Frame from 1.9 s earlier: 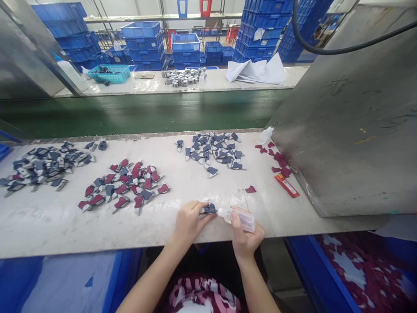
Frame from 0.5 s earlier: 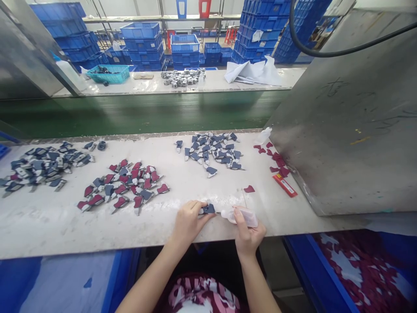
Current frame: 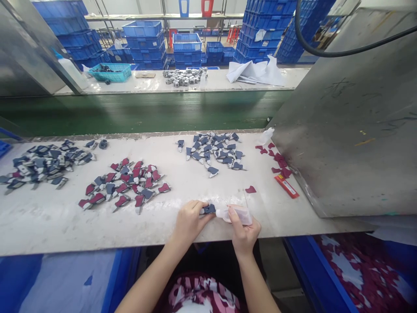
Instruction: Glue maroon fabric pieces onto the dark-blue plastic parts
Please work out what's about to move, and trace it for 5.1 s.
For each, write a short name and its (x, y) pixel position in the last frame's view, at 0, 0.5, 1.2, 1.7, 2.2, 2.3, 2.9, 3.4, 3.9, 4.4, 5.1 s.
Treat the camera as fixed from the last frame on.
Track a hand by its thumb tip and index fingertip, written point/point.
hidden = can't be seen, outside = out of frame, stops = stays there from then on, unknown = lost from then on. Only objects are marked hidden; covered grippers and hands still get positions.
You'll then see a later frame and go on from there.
translucent glue bottle: (238, 216) (262, 209) (276, 187) stops
dark-blue plastic part: (209, 210) (209, 209) (210, 206) (211, 205) (212, 210) (213, 211) (216, 217) (218, 222) (218, 217) (211, 215) (217, 213)
maroon fabric piece: (250, 190) (250, 190) (252, 189) (222, 207) (212, 212) (213, 213) (219, 222) (217, 219) (215, 215) (213, 212) (214, 209)
left hand: (212, 212)/(209, 208) (214, 212)/(208, 208) (212, 211)/(210, 203) (213, 210)/(211, 199) (217, 221)/(214, 203) (216, 220)/(213, 205) (215, 224)/(217, 210) (218, 230)/(220, 214) (215, 225)/(219, 211) (213, 218)/(212, 209) (200, 184)/(201, 179)
right hand: (230, 208)/(227, 209) (255, 204)/(258, 204) (246, 189)/(250, 188) (224, 208)/(220, 208) (219, 213)/(217, 215) (219, 215)/(216, 217) (220, 221)/(217, 216) (222, 222)/(219, 219) (221, 216)/(214, 212) (214, 217)/(217, 198) (213, 212)/(214, 209)

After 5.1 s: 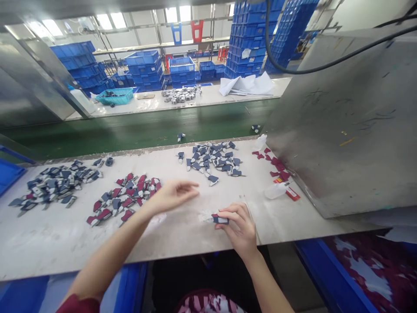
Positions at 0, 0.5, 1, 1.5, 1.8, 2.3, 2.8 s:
dark-blue plastic part: (220, 220) (225, 209) (228, 212) (239, 211) (246, 210) (235, 217) (222, 224)
maroon fabric piece: (216, 216) (225, 206) (227, 207) (240, 207) (247, 207) (236, 216) (228, 229)
dark-blue plastic part: (256, 129) (256, 129) (256, 129) (246, 129) (243, 129) (219, 180) (219, 180)
left hand: (201, 193)/(202, 187) (181, 137)/(178, 134) (219, 128)/(217, 129) unknown
right hand: (216, 219)/(215, 215) (228, 209)/(226, 208) (226, 211)/(230, 209) (247, 214)/(238, 208) (252, 214)/(244, 209) (237, 218)/(235, 223) (229, 232)/(236, 223)

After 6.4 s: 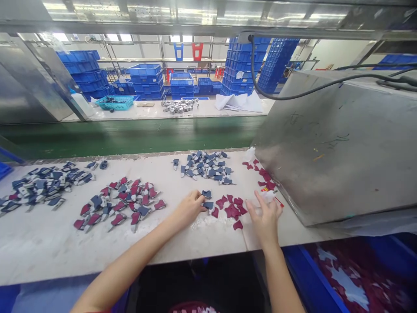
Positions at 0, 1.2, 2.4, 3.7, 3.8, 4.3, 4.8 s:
translucent glue bottle: (263, 200) (223, 221) (230, 227) (255, 219) (260, 210) (267, 213) (266, 213)
dark-blue plastic part: (208, 205) (200, 218) (199, 218) (199, 218) (200, 217) (199, 217) (196, 215)
left hand: (205, 208)/(204, 206) (197, 222)/(198, 217) (197, 223)/(198, 217) (197, 222)/(198, 217) (197, 222)/(197, 217) (196, 220)/(197, 216) (193, 220)/(194, 212)
right hand: (247, 203)/(253, 193) (215, 216)/(215, 214) (222, 221)/(221, 220) (245, 214)/(252, 213) (253, 210)/(265, 211) (257, 215)/(285, 213) (233, 208)/(230, 210)

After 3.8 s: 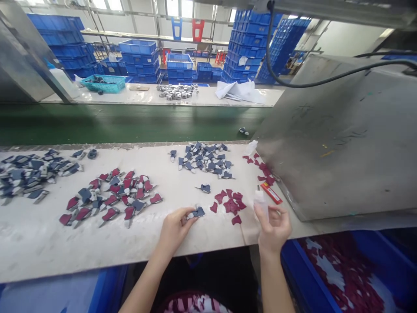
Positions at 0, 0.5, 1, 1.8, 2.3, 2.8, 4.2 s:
dark-blue plastic part: (198, 212) (197, 212) (194, 211) (205, 217) (209, 220) (211, 223) (203, 223)
maroon fabric piece: hidden hidden (226, 210) (205, 220) (209, 226) (212, 228) (202, 218)
left hand: (195, 217)/(195, 212) (194, 215)/(195, 211) (192, 216)/(192, 207) (204, 226)/(203, 216) (208, 226)/(206, 216) (211, 231)/(209, 220) (200, 224)/(205, 213)
right hand: (254, 206)/(266, 207) (257, 211)/(285, 209) (233, 204)/(229, 206) (209, 221)/(212, 222) (213, 223)/(216, 211) (215, 225)/(210, 216) (206, 222)/(200, 219)

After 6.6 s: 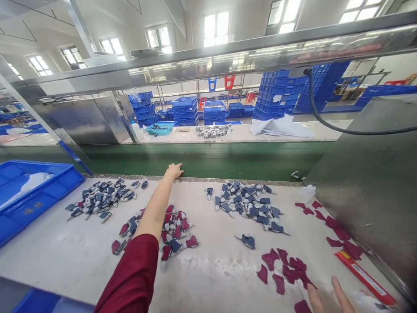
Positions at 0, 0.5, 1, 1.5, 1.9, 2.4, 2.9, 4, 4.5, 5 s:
translucent glue bottle: hidden hidden hidden (278, 267) (288, 272) (295, 279) (286, 276) (261, 268) (258, 283) (251, 289)
dark-blue plastic part: hidden hidden hidden (233, 280) (249, 296) (252, 301) (248, 291) (227, 280) hidden hidden
maroon fabric piece: hidden hidden hidden (233, 286) (245, 306) (250, 310) (255, 299) (233, 286) hidden hidden
dark-blue plastic part: hidden (208, 215) (253, 302) stops
dark-blue plastic part: (297, 176) (297, 176) (297, 176) (297, 176) (297, 176) (297, 176) (297, 176) (297, 176) (297, 176) (205, 173)

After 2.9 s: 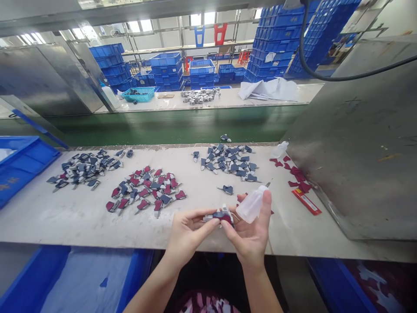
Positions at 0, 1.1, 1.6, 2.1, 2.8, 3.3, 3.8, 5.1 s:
translucent glue bottle: (251, 204) (233, 202) (231, 215) (226, 219) (230, 208) (249, 227) (245, 235) (245, 230)
dark-blue plastic part: (222, 216) (207, 212) hidden hidden hidden hidden hidden hidden
maroon fabric piece: (226, 219) (211, 216) hidden hidden hidden hidden hidden hidden
dark-blue plastic part: (222, 216) (222, 216) (222, 216) (222, 216) (222, 216) (210, 226) (216, 217) (218, 215)
dark-blue plastic part: (225, 137) (225, 137) (225, 137) (189, 138) (212, 156) (220, 203) stops
left hand: (222, 221)/(220, 210) (207, 214)/(204, 202) (146, 175)/(146, 179) (194, 143)/(188, 136) (211, 155)/(213, 156) (213, 227)/(212, 221) (212, 221)/(213, 217) (212, 221)/(212, 217)
right hand: (224, 219)/(267, 193) (214, 219)/(243, 191) (226, 228)/(221, 208) (226, 223)/(216, 212) (227, 215)/(220, 201) (230, 222)/(245, 217) (233, 228)/(235, 223) (237, 224)/(238, 220)

